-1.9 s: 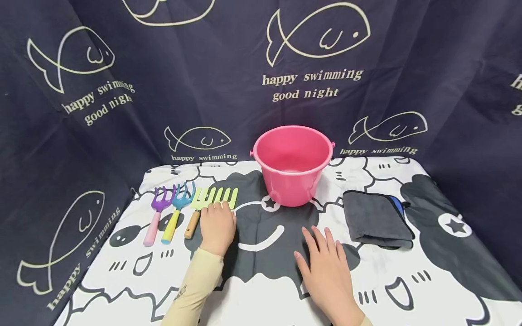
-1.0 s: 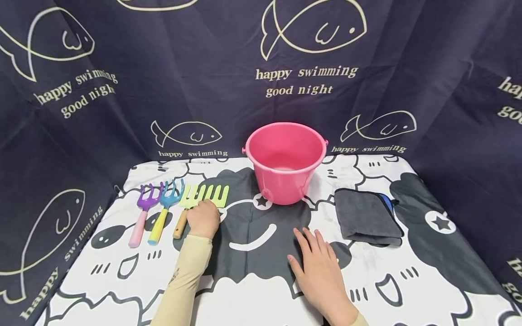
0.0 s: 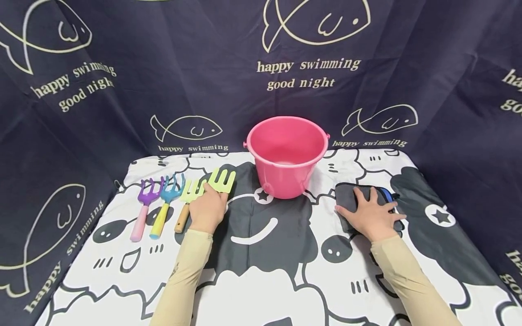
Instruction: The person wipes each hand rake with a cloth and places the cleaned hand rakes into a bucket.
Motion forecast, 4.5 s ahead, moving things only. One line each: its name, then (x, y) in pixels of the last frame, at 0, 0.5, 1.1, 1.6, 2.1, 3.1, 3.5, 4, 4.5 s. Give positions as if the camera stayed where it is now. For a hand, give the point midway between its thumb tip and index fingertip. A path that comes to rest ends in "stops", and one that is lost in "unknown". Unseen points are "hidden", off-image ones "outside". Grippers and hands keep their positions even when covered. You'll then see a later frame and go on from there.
light green hand rake with wooden handle: (218, 188) (219, 185) (218, 184) (215, 183) (217, 183) (233, 170) (263, 172) (307, 148) (306, 148)
gray and blue cloth with black trim: (365, 205) (366, 205) (368, 205) (368, 206) (369, 206) (386, 173) (349, 158) (287, 174) (286, 173)
left hand: (218, 190) (218, 188) (217, 188) (216, 189) (215, 184) (234, 186) (263, 188) (288, 191) (286, 192)
right hand: (352, 196) (364, 195) (374, 196) (374, 197) (378, 199) (398, 168) (355, 163) (299, 182) (292, 184)

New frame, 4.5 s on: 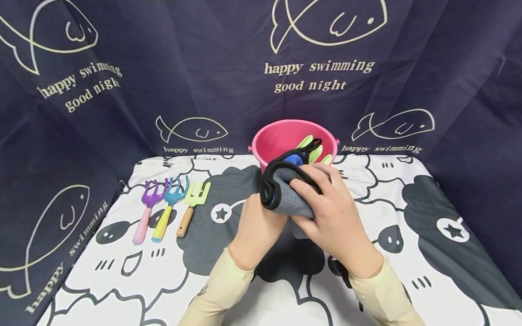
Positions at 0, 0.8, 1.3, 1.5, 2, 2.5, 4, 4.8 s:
light green hand rake with wooden handle: (314, 155) (319, 149) hidden hidden hidden hidden (295, 177) (326, 143)
gray and blue cloth with black trim: (290, 186) (298, 183) (305, 178) (306, 175) (304, 173) (304, 175) (370, 156) (297, 180)
right hand: (298, 194) (300, 189) (310, 182) (312, 180) (311, 179) (312, 181) (376, 160) (309, 189)

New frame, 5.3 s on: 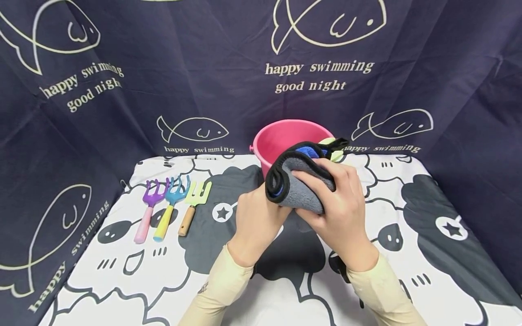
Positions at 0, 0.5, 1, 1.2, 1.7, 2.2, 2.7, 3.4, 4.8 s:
light green hand rake with wooden handle: (328, 143) (312, 165) (297, 187) (299, 185) (300, 181) (297, 177) (287, 169) (303, 140) (322, 138)
gray and blue cloth with black trim: (299, 178) (312, 170) (319, 166) (324, 164) (338, 156) (360, 153) (363, 160) (309, 181) (300, 177)
right hand: (302, 184) (313, 175) (323, 170) (329, 167) (343, 162) (364, 155) (364, 165) (311, 187) (302, 179)

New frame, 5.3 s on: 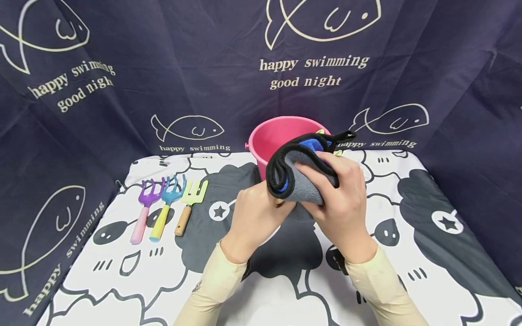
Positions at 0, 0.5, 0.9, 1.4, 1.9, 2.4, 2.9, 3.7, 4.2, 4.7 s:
light green hand rake with wooden handle: (321, 133) (294, 183) (287, 187) (295, 180) (293, 176) (307, 131) (313, 133) (283, 194) (297, 179) (293, 172)
gray and blue cloth with black trim: (301, 170) (321, 158) (313, 158) (331, 154) (352, 149) (311, 173) (296, 175) (315, 164) (337, 153) (343, 150)
left hand: (291, 196) (289, 195) (289, 194) (290, 195) (288, 193) (289, 191) (292, 190) (292, 195) (291, 194) (290, 181)
right hand: (303, 174) (323, 163) (316, 165) (333, 160) (355, 157) (316, 180) (299, 182) (317, 168) (340, 157) (349, 155)

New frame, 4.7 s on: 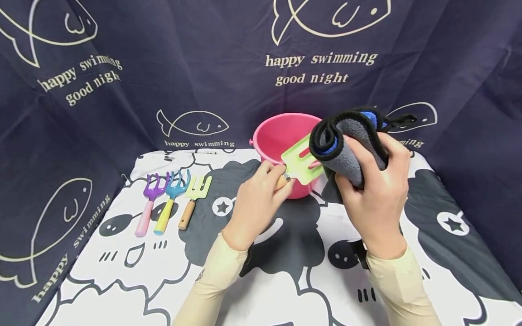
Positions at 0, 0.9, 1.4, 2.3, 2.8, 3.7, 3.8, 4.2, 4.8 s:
light green hand rake with wooden handle: (296, 169) (299, 152) (295, 156) (288, 162) stops
light green hand rake with wooden handle: (193, 199) (193, 199) (193, 199) (193, 199) (193, 199) (196, 201) (198, 200) (211, 188) (244, 166)
gray and blue cloth with black trim: (347, 148) (346, 146) (341, 149) (332, 151) (333, 151) (334, 152) (333, 153) (331, 152) (329, 153)
left hand: (294, 178) (295, 150) (300, 161) (231, 163) (194, 197) (196, 200) (197, 197) (207, 187) (239, 173)
right hand: (354, 153) (352, 152) (347, 153) (339, 157) (340, 157) (341, 158) (341, 159) stops

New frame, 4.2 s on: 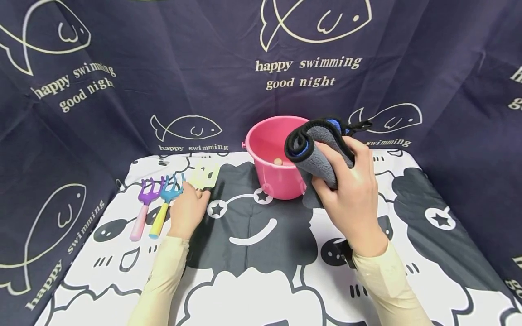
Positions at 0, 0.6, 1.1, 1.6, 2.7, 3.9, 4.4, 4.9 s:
light green hand rake with wooden handle: (201, 185) (226, 161) (268, 153) (286, 126) (297, 129) (314, 139) (315, 141) (308, 143)
gray and blue cloth with black trim: (317, 151) (315, 153) (313, 156) (294, 166) (285, 170) (289, 179) (293, 177) (302, 184)
left hand: (202, 189) (231, 174) (269, 175) (278, 182) (277, 187) (283, 190) (289, 190) (282, 201)
right hand: (326, 158) (323, 160) (320, 163) (300, 174) (293, 178) (290, 184) (292, 181) (308, 170)

